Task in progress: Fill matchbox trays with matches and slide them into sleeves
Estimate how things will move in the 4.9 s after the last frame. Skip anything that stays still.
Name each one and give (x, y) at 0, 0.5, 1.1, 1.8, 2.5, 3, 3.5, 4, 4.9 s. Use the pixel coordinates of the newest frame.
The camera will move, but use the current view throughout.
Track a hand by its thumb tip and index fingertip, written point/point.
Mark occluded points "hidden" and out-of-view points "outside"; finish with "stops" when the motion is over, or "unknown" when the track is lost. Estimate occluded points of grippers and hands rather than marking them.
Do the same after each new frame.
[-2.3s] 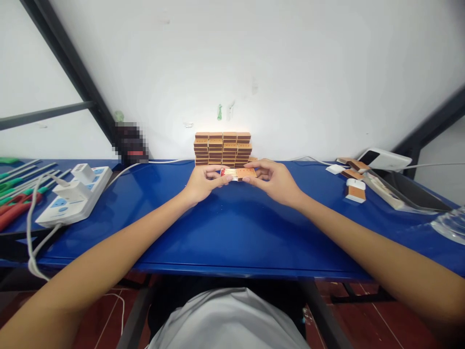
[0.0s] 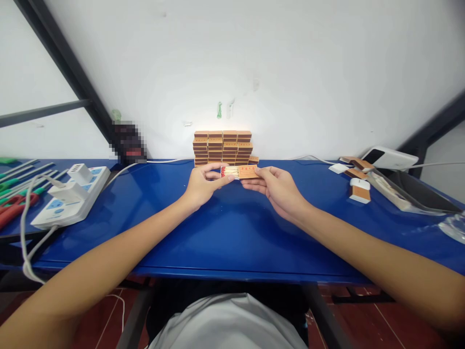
white matchbox tray with matches: (230, 172) (228, 171) (232, 175) (237, 182) (243, 178) (238, 184) (238, 184) (240, 184) (245, 178)
orange matchbox sleeve: (247, 172) (245, 173) (248, 173) (252, 181) (256, 177) (251, 182) (250, 182) (251, 182) (258, 176)
red-tipped wooden match: hidden hidden hidden hidden hidden hidden (237, 191) (233, 223) hidden
left hand: (237, 177)/(230, 167) (235, 178)/(228, 166) (238, 186)/(236, 170) (244, 193)/(243, 174) (240, 179)/(244, 173) (246, 185)/(243, 185) (244, 183)/(242, 186) (242, 180)/(240, 187) (240, 222)/(232, 222)
right hand: (253, 167)/(256, 174) (251, 172)/(248, 173) (254, 168)/(257, 170) (255, 167)/(247, 171) (254, 162)/(251, 173) (248, 169)/(247, 177) (247, 170)/(247, 177) (246, 173)/(247, 179) (254, 168)/(253, 173)

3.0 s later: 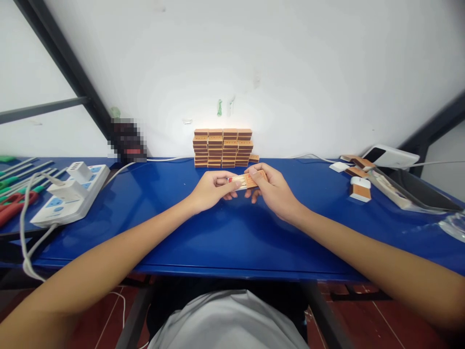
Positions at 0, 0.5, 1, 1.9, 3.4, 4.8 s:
white matchbox tray with matches: (238, 182) (238, 182) (240, 182) (245, 176) (238, 187) (236, 185)
red-tipped wooden match: hidden (237, 189) (233, 221) hidden hidden hidden
left hand: (246, 183)/(243, 183) (244, 181)/(242, 184) (242, 178)/(240, 185) (240, 220)/(232, 220) (245, 182)/(240, 173) (237, 184)/(237, 179)

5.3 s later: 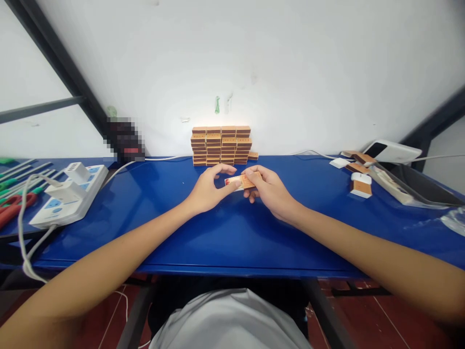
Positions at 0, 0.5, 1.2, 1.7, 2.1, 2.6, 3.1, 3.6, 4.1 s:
orange matchbox sleeve: (248, 181) (251, 178) (249, 179) (250, 179) (248, 181) (250, 182) (247, 188) (244, 179) (264, 152)
left hand: (239, 183)/(236, 173) (238, 173)/(240, 178) (239, 176)/(244, 177) (241, 178)/(244, 176) (244, 179)/(245, 174) (250, 187)/(257, 180) (249, 190)/(252, 179) (243, 188)/(240, 179) (231, 177)/(236, 172)
right hand: (243, 170)/(244, 177) (248, 166)/(247, 172) (247, 169)/(247, 173) (245, 169)/(248, 174) (244, 170)/(246, 175) (245, 168)/(247, 176) (239, 170)/(240, 183) (240, 170)/(240, 175) (258, 158)/(261, 153)

